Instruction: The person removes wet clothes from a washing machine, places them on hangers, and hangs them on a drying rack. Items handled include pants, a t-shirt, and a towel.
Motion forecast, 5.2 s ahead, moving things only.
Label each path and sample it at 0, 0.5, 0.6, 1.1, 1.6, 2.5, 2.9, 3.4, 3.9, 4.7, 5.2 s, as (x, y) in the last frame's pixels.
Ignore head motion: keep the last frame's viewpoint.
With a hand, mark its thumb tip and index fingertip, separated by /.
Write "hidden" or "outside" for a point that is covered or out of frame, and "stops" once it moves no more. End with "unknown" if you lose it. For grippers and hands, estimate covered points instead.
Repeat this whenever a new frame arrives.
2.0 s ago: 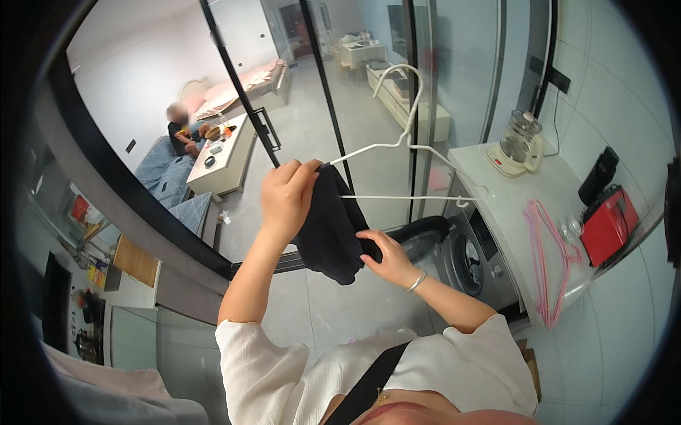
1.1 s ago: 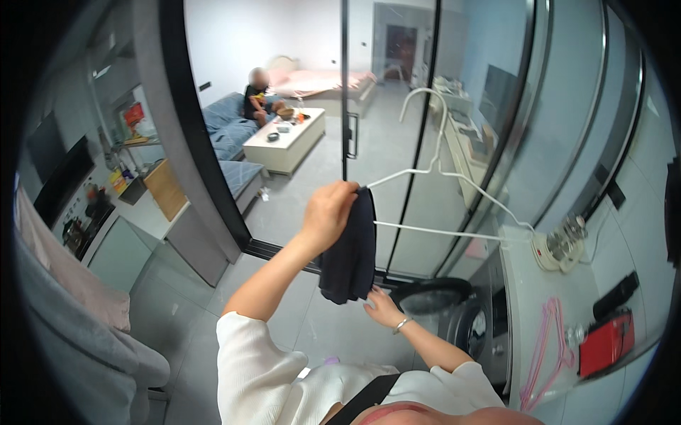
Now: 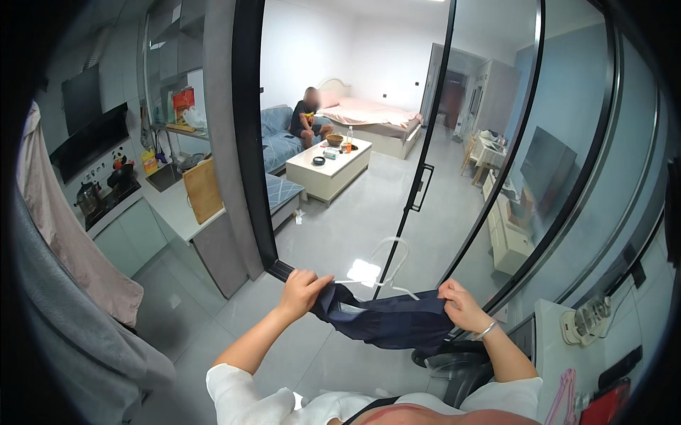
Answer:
dark navy shorts: (385, 321) (413, 296) (413, 287) (388, 328) outside hidden hidden hidden hidden hidden hidden
white hanger: (381, 290) (405, 260) (404, 261) (351, 296) hidden hidden hidden hidden hidden hidden hidden
white t-shirt: hidden hidden hidden hidden hidden hidden hidden hidden hidden (514, 363) (501, 375)
left hand: (320, 285)/(330, 278) (341, 269)/(346, 260) (339, 277)/(343, 268) (300, 346)/(297, 342) unknown
right hand: (448, 303)/(441, 300) (458, 276)/(452, 272) (456, 272)/(451, 267) (407, 280)/(398, 278) (168, 247)/(144, 241) unknown

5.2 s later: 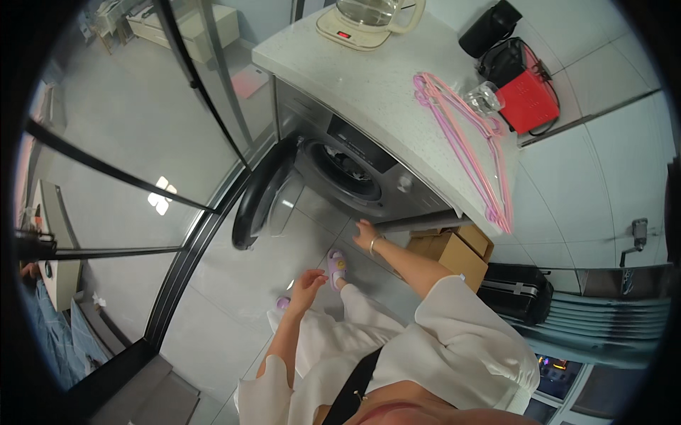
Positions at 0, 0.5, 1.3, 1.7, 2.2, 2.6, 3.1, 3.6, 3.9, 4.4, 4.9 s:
white t-shirt: (329, 163) (331, 146) (321, 196) (284, 353) (241, 420) outside outside outside outside outside (271, 418)
left hand: (322, 278)/(323, 272) (325, 238)/(326, 235) (321, 221)/(329, 220) (270, 310)/(276, 299) (260, 418)/(256, 406) outside outside outside outside outside (275, 418)/(275, 416)
right hand: (352, 237)/(357, 223) (337, 159)/(332, 152) (351, 257)/(337, 254) (332, 294)/(328, 309) (229, 364)/(209, 355) (237, 420)/(223, 413) (246, 380)/(215, 377) (225, 381)/(223, 382) (209, 387)/(204, 386) (218, 358)/(211, 352) (314, 332)/(307, 330)

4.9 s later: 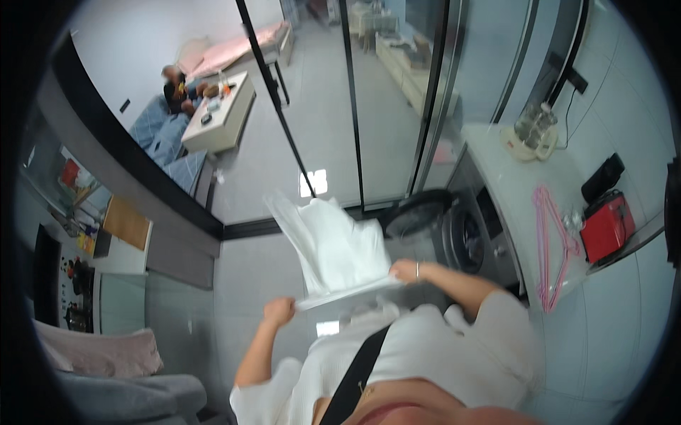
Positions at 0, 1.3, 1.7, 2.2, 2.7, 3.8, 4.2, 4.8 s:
white t-shirt: (338, 250) (377, 278) (381, 290) (385, 270) (370, 275) (371, 276) (367, 281) (366, 272)
bunch of pink hangers: (553, 244) (545, 249) (542, 246) (554, 220) (542, 222) stops
left hand: (288, 303)/(288, 304) (359, 263)/(351, 263) (353, 264)/(345, 263) (357, 256)/(349, 257) (343, 262)/(334, 262) stops
right hand: (392, 267)/(387, 267) (567, 256)/(573, 258) (558, 262)/(564, 262) (566, 228)/(569, 217) (531, 227)/(537, 227) (532, 220)/(533, 219) (541, 216)/(543, 216) (590, 199)/(589, 201)

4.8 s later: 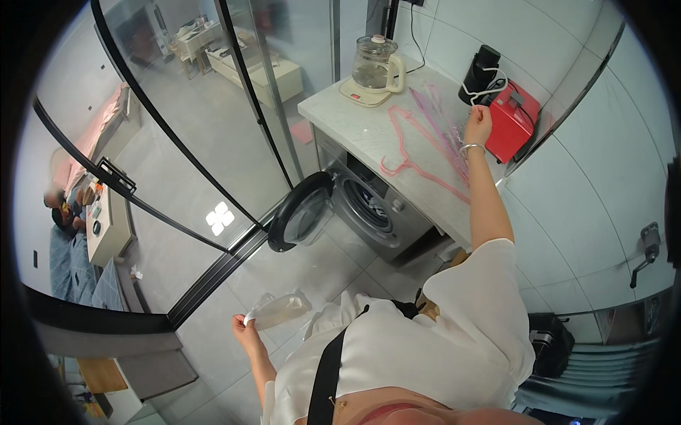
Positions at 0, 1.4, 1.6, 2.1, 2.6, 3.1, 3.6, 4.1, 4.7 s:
white t-shirt: (279, 309) (244, 322) (246, 322) (232, 345) (226, 334) (244, 324) (216, 330) (174, 361) (233, 349)
white hanger: (471, 112) (275, 309) (277, 309) (273, 298) (269, 303) (286, 280) (289, 266) (258, 262) (217, 299)
left hand: (253, 317)/(245, 321) (221, 311)/(218, 313) (228, 308)/(223, 311) (202, 345)/(185, 341) (181, 322)/(186, 303) (171, 303)/(177, 304) (124, 329)/(129, 336) (73, 367)/(79, 363) (204, 327)/(191, 323)
right hand: (470, 109)/(470, 111) (291, 302)/(286, 307) (276, 307)/(263, 305) (265, 293)/(251, 291) (268, 282)/(258, 281) (285, 264)/(280, 262) (290, 252)/(285, 247) (252, 249)/(244, 248) (217, 290)/(213, 283)

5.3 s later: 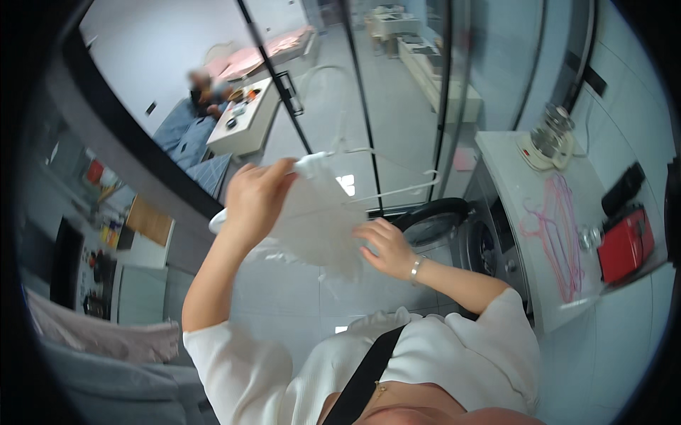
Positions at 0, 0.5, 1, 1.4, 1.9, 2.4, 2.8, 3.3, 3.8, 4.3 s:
white t-shirt: (314, 223) (273, 231) (251, 243) (207, 257) (196, 265) (221, 212) (238, 161) (231, 136) (207, 148) (180, 176)
white hanger: (338, 175) (268, 164) (242, 194) (247, 201) (224, 217) (250, 185) (247, 148) (227, 137) (200, 145) (180, 171)
left hand: (289, 178)/(290, 168) (218, 187)/(218, 178) (213, 218)/(212, 206) (217, 223)/(218, 213) (201, 231)/(201, 227) (193, 212)/(192, 211) (193, 170)/(190, 162) (219, 130)/(219, 136) (198, 140)/(196, 146) (179, 165)/(177, 171)
right hand: (367, 245)/(359, 234) (350, 208)/(338, 205) (353, 164)/(348, 166) (301, 177)/(295, 181) (245, 215)/(247, 222) (263, 179)/(263, 186) (264, 139)/(263, 145) (261, 124)/(258, 128) (220, 138)/(213, 134) (223, 161)/(223, 161)

